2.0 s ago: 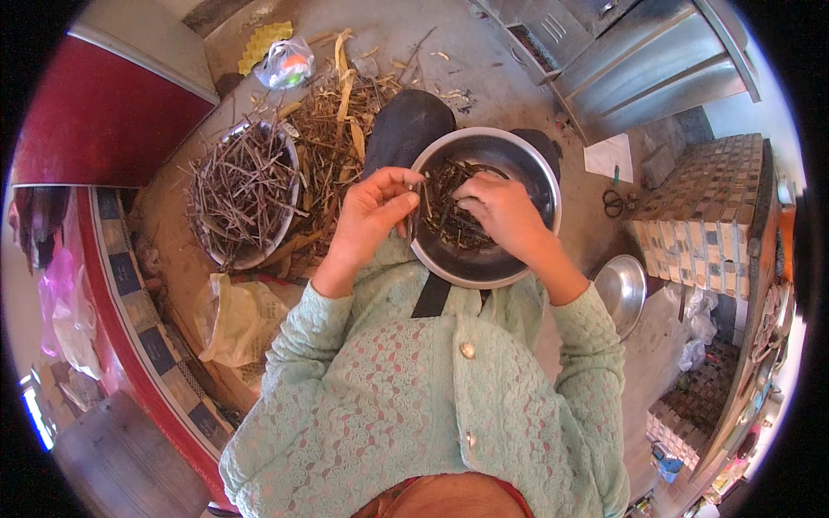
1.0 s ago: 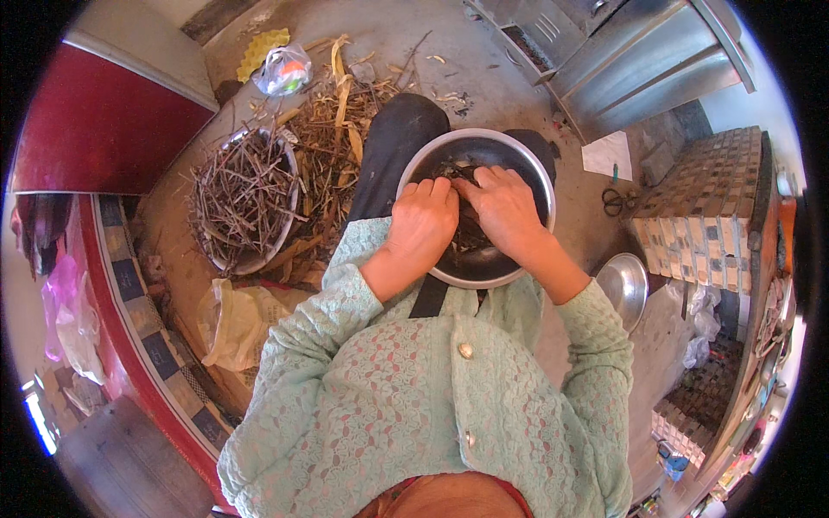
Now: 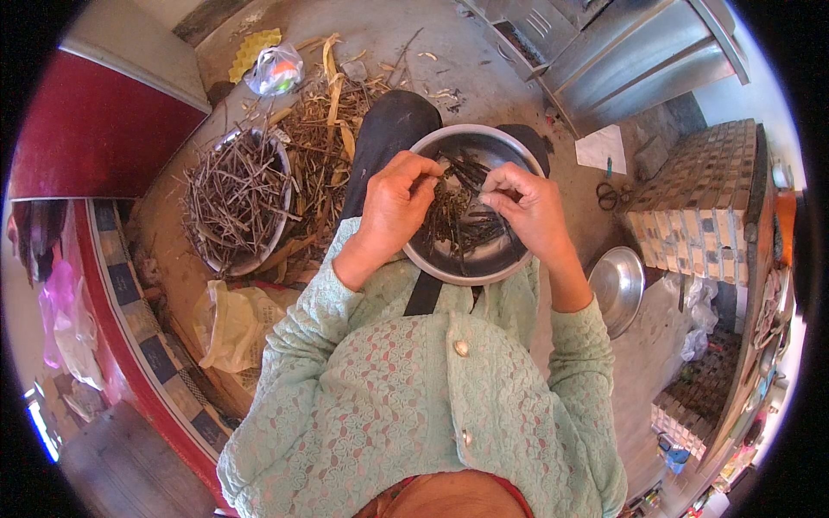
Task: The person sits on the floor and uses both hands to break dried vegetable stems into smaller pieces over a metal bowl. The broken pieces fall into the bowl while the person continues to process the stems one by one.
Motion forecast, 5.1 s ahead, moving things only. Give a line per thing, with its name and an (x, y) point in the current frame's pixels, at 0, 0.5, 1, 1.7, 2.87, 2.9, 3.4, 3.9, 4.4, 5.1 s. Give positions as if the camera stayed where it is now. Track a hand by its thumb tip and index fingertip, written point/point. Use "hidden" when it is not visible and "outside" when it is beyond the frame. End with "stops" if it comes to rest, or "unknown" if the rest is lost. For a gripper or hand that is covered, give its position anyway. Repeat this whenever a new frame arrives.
long dark dried bean pod: hidden hidden hidden (484, 203) (513, 198) (513, 199) (513, 192) (508, 194) (511, 194) (491, 201)
small dried pod scrap: hidden hidden hidden hidden hidden hidden (413, 169) (418, 186) hidden hidden
left hand: (434, 182)/(437, 171) (456, 189)/(448, 188) (440, 175)/(440, 174) (300, 162)/(296, 159) (441, 198)/(440, 191) (442, 199)/(440, 191) (411, 180)/(414, 170) (414, 191)/(423, 192) (333, 161)/(326, 138) (471, 226)/(464, 228)
right hand: (486, 198)/(492, 191) (496, 184)/(500, 175) (481, 191)/(478, 173) (477, 210)/(472, 198) (494, 201)/(493, 192) (495, 201)/(494, 192) (497, 194)/(494, 184) (496, 196)/(496, 194) (508, 192)/(502, 191) (483, 202)/(483, 196)

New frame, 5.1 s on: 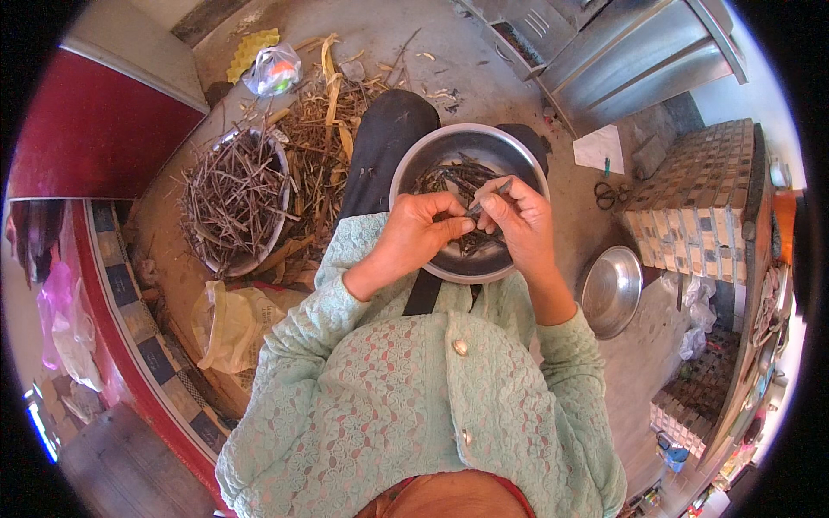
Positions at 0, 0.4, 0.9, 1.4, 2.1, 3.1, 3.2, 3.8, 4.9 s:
long dark dried bean pod: (490, 199) (486, 199) (485, 197) (481, 194) (480, 198) (480, 194) (480, 194) (484, 188) (465, 198)
left hand: (470, 224)/(463, 227) (472, 226)/(471, 233) (473, 230)/(467, 239) (472, 220)/(469, 229) (472, 226)/(469, 234) (467, 216)/(462, 229) (467, 216)/(463, 229) (469, 222)/(469, 220) (467, 202)/(465, 205)
right hand: (482, 201)/(481, 195) (480, 203)/(481, 197) (486, 200)/(478, 196) (478, 206)/(480, 212) (473, 206)/(481, 224) (473, 205)/(470, 204) (473, 206)/(468, 202) (479, 200)/(474, 192) (465, 212)/(466, 179)

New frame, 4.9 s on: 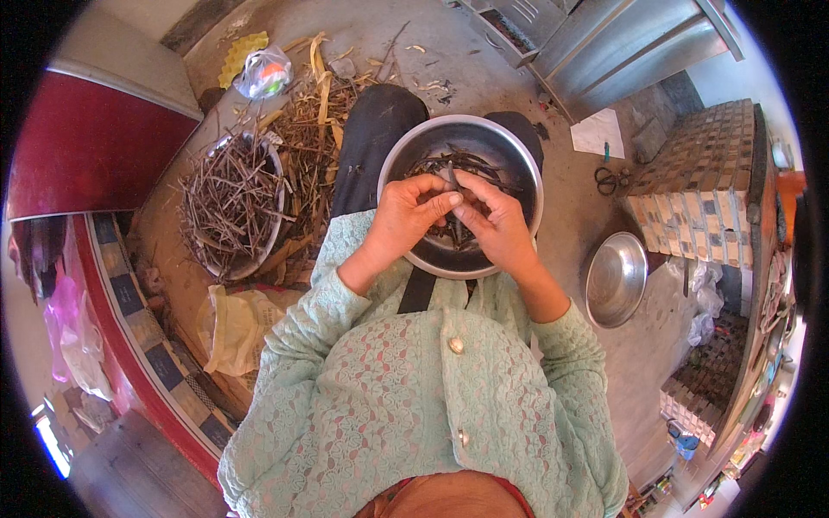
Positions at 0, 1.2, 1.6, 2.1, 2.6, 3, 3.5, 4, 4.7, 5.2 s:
long dark dried bean pod: (455, 192) (445, 195) (449, 199) (446, 199) (446, 207) (449, 211) (453, 207) (456, 202) stops
left hand: (456, 196)/(455, 199) (448, 195)/(449, 201) (449, 194)/(444, 205) (440, 187)/(448, 190) (445, 193)/(443, 202) (445, 196)/(447, 203) stops
right hand: (456, 206)/(454, 173) (455, 212)/(462, 202) (455, 216)/(459, 206) (450, 217)/(456, 208) (452, 217)/(461, 212) (453, 225)/(456, 230) (456, 218)/(462, 212) (460, 211)/(468, 203) (454, 214)/(465, 211) (461, 211)/(466, 208)

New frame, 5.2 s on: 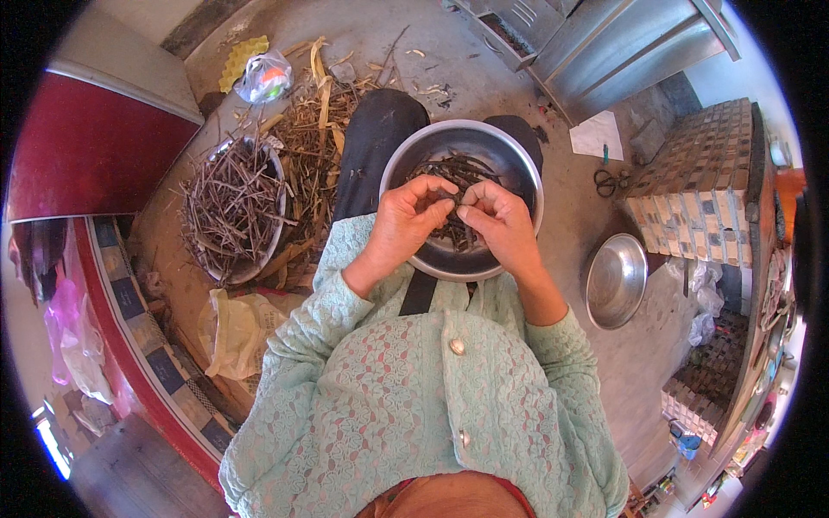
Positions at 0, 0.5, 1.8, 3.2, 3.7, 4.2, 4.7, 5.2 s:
long dark dried bean pod: (455, 199) (451, 209) (465, 236) (456, 237) (458, 236) (459, 235) (456, 235) (451, 229)
left hand: (450, 204)/(454, 192) (431, 188)/(435, 183) (455, 215)/(452, 205) (457, 212)/(456, 214) (454, 208)/(456, 211) (457, 207)/(457, 210) (453, 206)/(452, 206) (446, 191)/(446, 188)
right hand: (463, 213)/(468, 210) (472, 201)/(470, 193) (474, 199)/(467, 193) (463, 205)/(471, 209) (465, 206)/(473, 209) (463, 207)/(472, 210) (459, 206)/(468, 199) (464, 202)/(472, 192)

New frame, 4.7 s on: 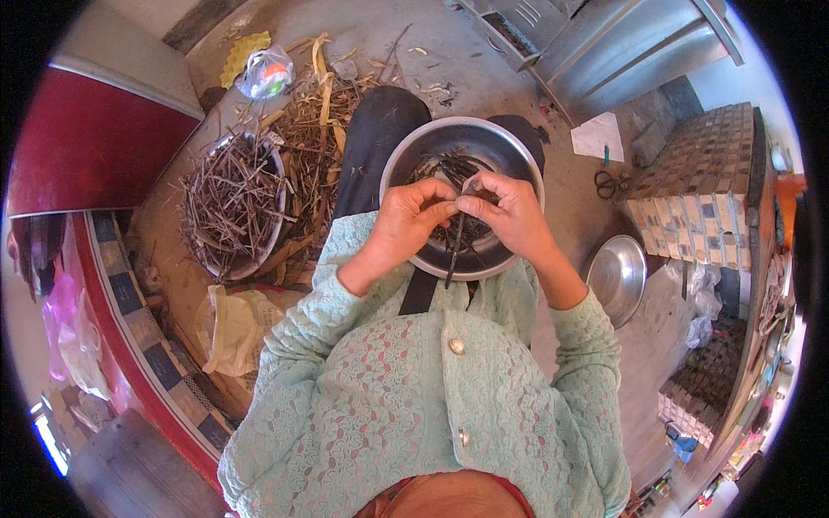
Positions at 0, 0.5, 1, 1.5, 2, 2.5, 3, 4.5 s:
long dark dried bean pod: (457, 234) (453, 228) (440, 186) (437, 177) (443, 179) (442, 197) (456, 193) (465, 179)
left hand: (455, 205)/(454, 205) (447, 190)/(447, 187) (440, 180)/(439, 174) (439, 177)/(441, 162) (439, 181)/(445, 171) (443, 184)/(448, 178) (453, 199)/(465, 189) (454, 200)/(457, 168)
right hand: (461, 205)/(469, 198) (466, 201)/(474, 191) (475, 197)/(481, 187) (485, 190)/(487, 178) (485, 197)/(481, 184) (479, 195)/(473, 184) (473, 186)/(479, 179) (492, 177)/(496, 171)

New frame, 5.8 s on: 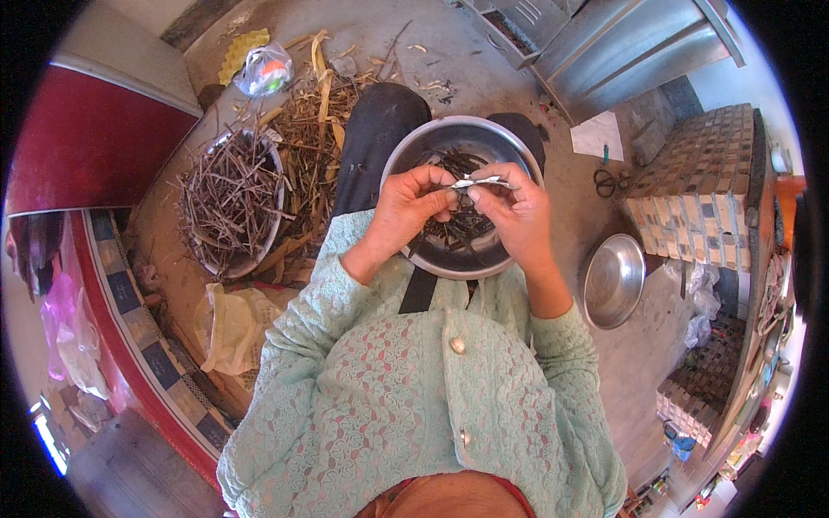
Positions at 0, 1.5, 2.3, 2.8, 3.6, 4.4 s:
long dark dried bean pod: (466, 184) (468, 196) (471, 216) (469, 206) (461, 191) (458, 190)
left hand: (453, 194)/(456, 187) (454, 198)/(455, 197) (462, 213)/(463, 205) (460, 208)/(464, 197) (458, 200)/(469, 179) (450, 197)/(457, 194)
right hand: (476, 190)/(478, 177) (469, 198)/(473, 184) (481, 179)/(480, 196) (480, 178)/(480, 200) (490, 173)/(480, 192) (468, 196)/(468, 194)

